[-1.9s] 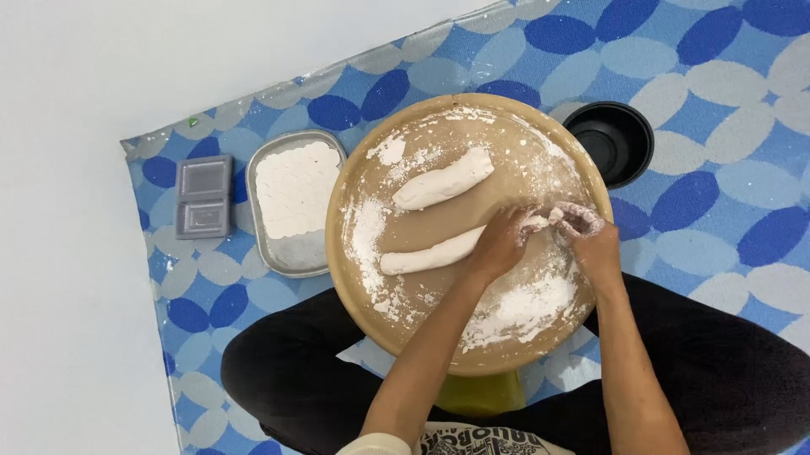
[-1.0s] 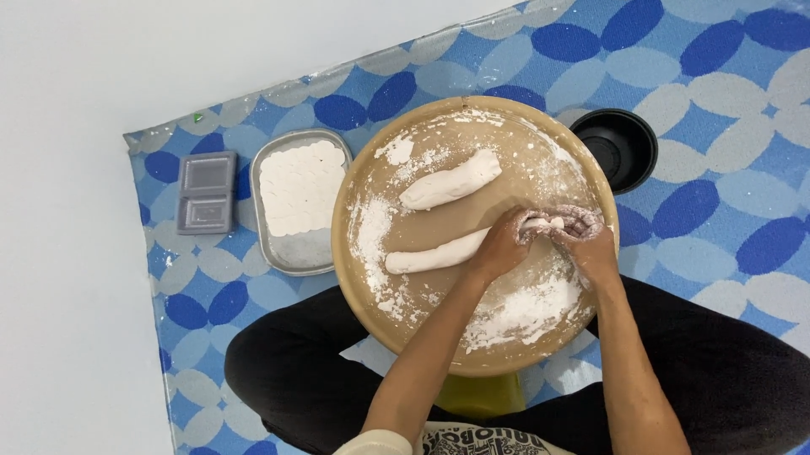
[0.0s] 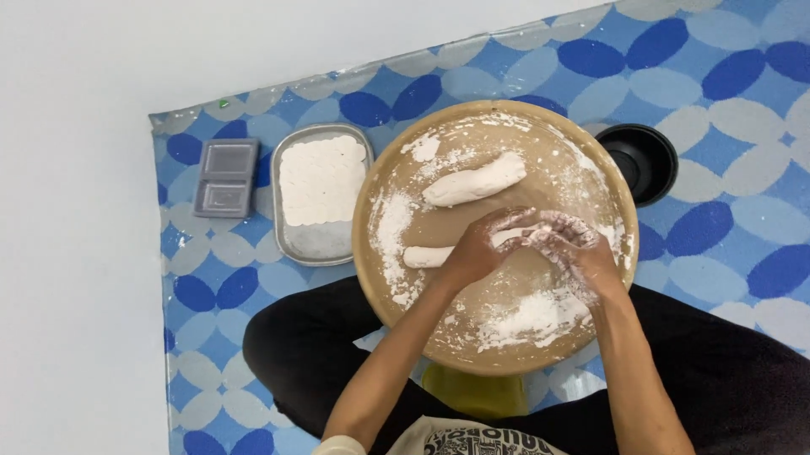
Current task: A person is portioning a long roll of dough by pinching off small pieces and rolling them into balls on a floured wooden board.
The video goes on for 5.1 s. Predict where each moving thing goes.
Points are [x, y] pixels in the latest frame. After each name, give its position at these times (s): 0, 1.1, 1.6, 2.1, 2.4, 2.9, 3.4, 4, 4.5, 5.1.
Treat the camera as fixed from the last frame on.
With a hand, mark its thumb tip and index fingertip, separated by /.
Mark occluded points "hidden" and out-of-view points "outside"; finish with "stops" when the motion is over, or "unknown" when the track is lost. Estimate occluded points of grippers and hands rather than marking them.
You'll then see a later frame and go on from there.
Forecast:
small white dough piece: [540, 234] [508, 230] [460, 228] [496, 238] [492, 237] [462, 248] [476, 257] [496, 247] [486, 249] [486, 253]
left hand: [520, 246]/[523, 220] [497, 261]/[496, 226] [470, 225]/[475, 224] [462, 216]/[495, 219] [429, 201]/[492, 203] [431, 208]/[488, 200] [435, 218]/[483, 212] [491, 262]/[493, 239] [485, 256]/[487, 244] [468, 241]/[493, 236]
right hand: [547, 245]/[555, 223] [521, 243]/[531, 227] [534, 225]/[524, 223] [496, 253]/[497, 235] [507, 254]/[497, 241] [477, 255]/[472, 250] [475, 264]/[471, 255] [514, 257]/[521, 233] [489, 260]/[486, 241] [484, 257]/[479, 241]

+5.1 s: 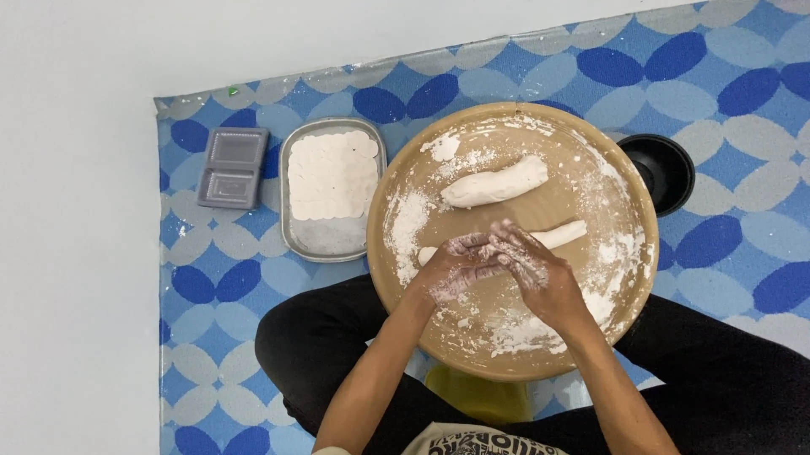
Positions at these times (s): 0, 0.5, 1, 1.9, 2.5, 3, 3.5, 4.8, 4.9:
small white dough piece: [499, 254] [494, 245] [496, 245] [493, 242] [506, 249] [501, 254] [503, 255] [550, 251] [536, 250]
left hand: [478, 242]/[502, 237] [490, 250]/[488, 242] [483, 246]/[489, 239] [484, 250]/[488, 232] [497, 256]/[501, 241] [494, 262]/[499, 250] [492, 262]/[507, 245] [454, 212]/[510, 215] [464, 211]/[515, 213]
right hand: [501, 258]/[496, 242] [528, 258]/[532, 232] [575, 235]/[579, 224] [545, 244]/[552, 229] [514, 260]/[525, 233] [511, 269]/[507, 251] [516, 255]/[512, 256] [583, 237]/[557, 252] [549, 223]/[528, 237]

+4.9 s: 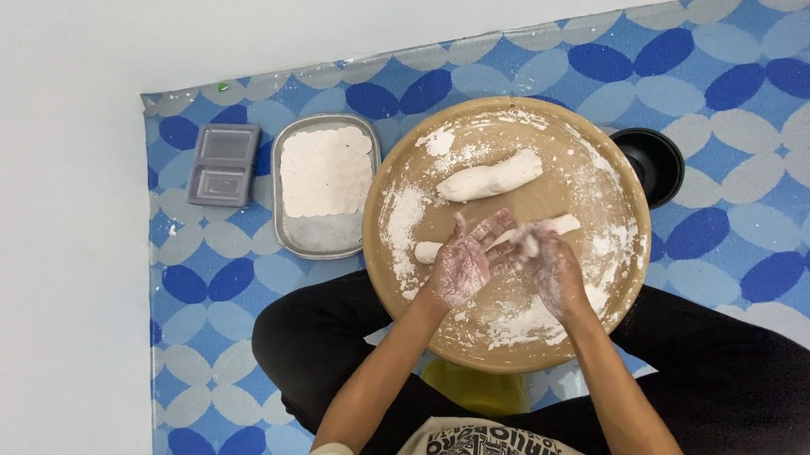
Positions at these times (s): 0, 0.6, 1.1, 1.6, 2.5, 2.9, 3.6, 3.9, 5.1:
small white dough piece: [529, 246] [516, 250] [510, 246] [503, 257] [507, 258] [511, 253] [491, 227] [501, 240] [500, 255]
left hand: [456, 209]/[507, 211] [514, 265]/[515, 240] [510, 254]/[511, 234] [491, 258]/[502, 242] [489, 260]/[496, 240] [488, 240]/[506, 237] [481, 233]/[491, 221] [488, 244]/[492, 233] [477, 259]/[492, 246]
right hand: [541, 220]/[520, 234] [519, 263]/[521, 245] [517, 250]/[526, 217] [518, 261]/[509, 246] [514, 275]/[520, 249] [513, 262]/[519, 251] [587, 237]/[570, 210] [552, 249]/[575, 234] [516, 262]/[511, 252]

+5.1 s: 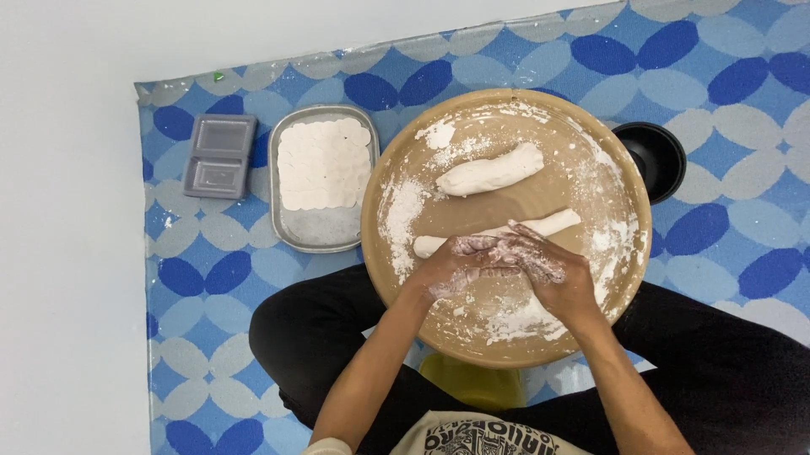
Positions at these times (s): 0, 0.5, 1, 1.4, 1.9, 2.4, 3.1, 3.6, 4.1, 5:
small white dough piece: [501, 252] [500, 246] [506, 256] [503, 259] [507, 253] [521, 259] [512, 269] [513, 256] stops
left hand: [478, 256]/[492, 243] [496, 259]/[497, 238] [499, 263]/[514, 229] [496, 271]/[506, 239] [513, 264]/[504, 251] [485, 271]/[498, 257] [497, 268]/[516, 247] [511, 252]/[508, 223] [504, 262]/[503, 212] [499, 251]/[497, 215]
right hand: [517, 259]/[512, 249] [518, 271]/[509, 244] [523, 260]/[524, 254] [518, 281]/[510, 247] [524, 274]/[522, 256] [536, 274]/[529, 255] [517, 271]/[515, 263] [516, 270]/[520, 252] [513, 280]/[518, 256] [520, 280]/[525, 254]

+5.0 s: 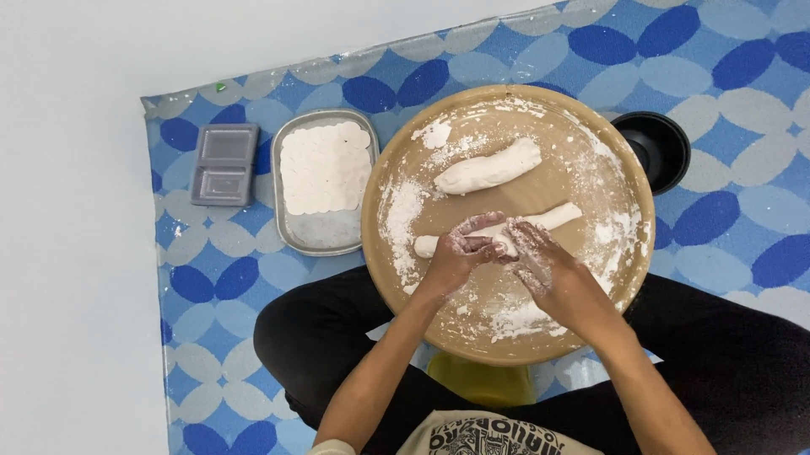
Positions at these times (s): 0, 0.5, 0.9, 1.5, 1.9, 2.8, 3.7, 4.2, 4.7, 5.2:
small white dough piece: [509, 248] [508, 260] [507, 250] [508, 256] [514, 264] [503, 259] [500, 243] [490, 236] [488, 258] [502, 253]
left hand: [498, 248]/[496, 210] [497, 256]/[497, 209] [500, 255]/[501, 216] [508, 261]/[510, 243] [496, 262]/[505, 253] [488, 271]/[505, 251] [484, 254]/[496, 231] [482, 249]/[488, 227] [497, 273]/[501, 250] [482, 260]/[497, 240]
right hand: [520, 276]/[525, 250] [521, 268]/[517, 262] [548, 274]/[565, 255] [514, 272]/[509, 242] [510, 261]/[503, 243] [512, 255]/[511, 245] [511, 250]/[510, 237] [492, 283]/[496, 222] [537, 287]/[501, 255] [532, 281]/[504, 236]

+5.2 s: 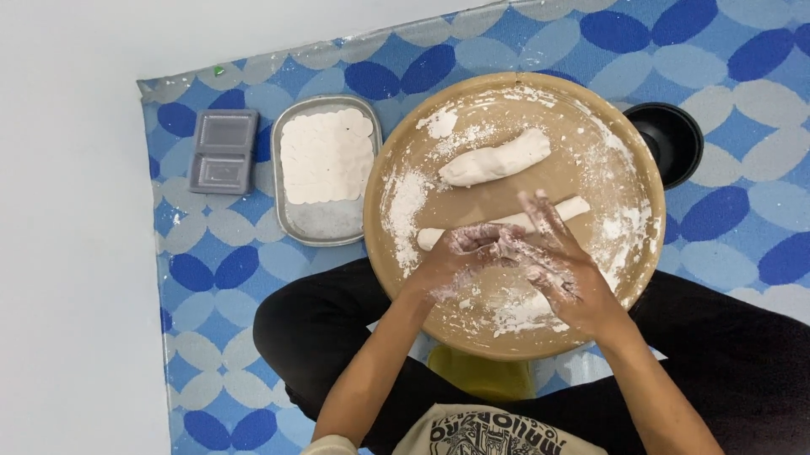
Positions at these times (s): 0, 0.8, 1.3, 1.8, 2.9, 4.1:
small white dough piece: [509, 249] [513, 253] [508, 248] [517, 265] [511, 253] [514, 266]
left hand: [487, 256]/[503, 236] [485, 260]/[497, 244] [513, 258]/[508, 218] [511, 260]/[521, 208] [498, 267]/[512, 218] [508, 277]/[518, 230]
right hand: [538, 278]/[511, 232] [520, 248]/[518, 241] [519, 281]/[514, 225] [518, 263]/[517, 253] [524, 260]/[522, 253] [509, 281]/[507, 258]

